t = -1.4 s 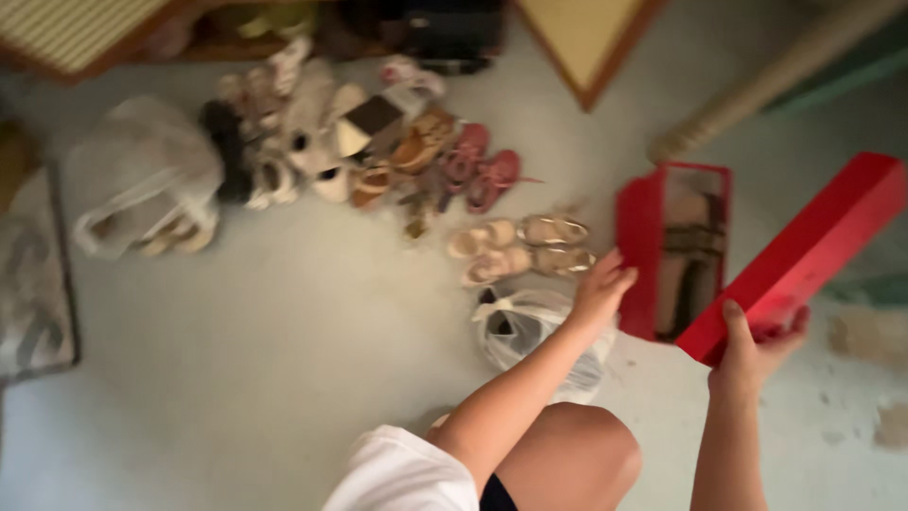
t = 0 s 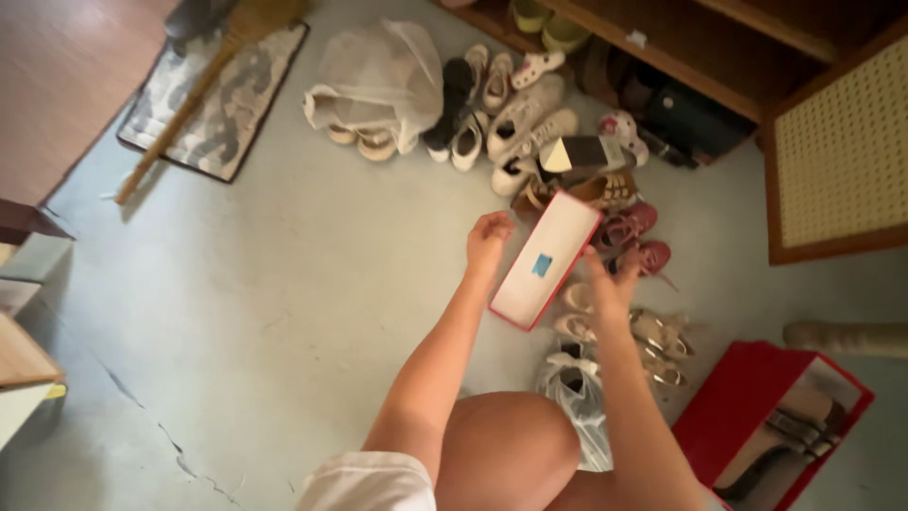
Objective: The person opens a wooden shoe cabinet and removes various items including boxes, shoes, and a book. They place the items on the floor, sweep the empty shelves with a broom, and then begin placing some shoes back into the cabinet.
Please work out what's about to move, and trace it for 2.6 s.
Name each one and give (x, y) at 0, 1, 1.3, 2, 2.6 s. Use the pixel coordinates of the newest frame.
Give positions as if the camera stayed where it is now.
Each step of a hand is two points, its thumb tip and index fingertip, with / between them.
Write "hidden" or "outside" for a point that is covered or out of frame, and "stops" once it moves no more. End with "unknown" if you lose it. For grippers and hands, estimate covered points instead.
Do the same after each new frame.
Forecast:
translucent white plastic bag: (376, 81) (332, 79) (344, 62) stops
pair of black sandals: (450, 104) (450, 104) (445, 126) (439, 135) (634, 337)
left hand: (503, 228)/(506, 214) (362, 112)/(324, 85) (417, 124)/(416, 154) (406, 132)/(403, 139) (590, 313)/(590, 302)
right hand: (590, 251)/(632, 243) (460, 178)/(473, 185) (464, 190)/(475, 197) (499, 236)/(507, 237) (629, 346)/(647, 351)

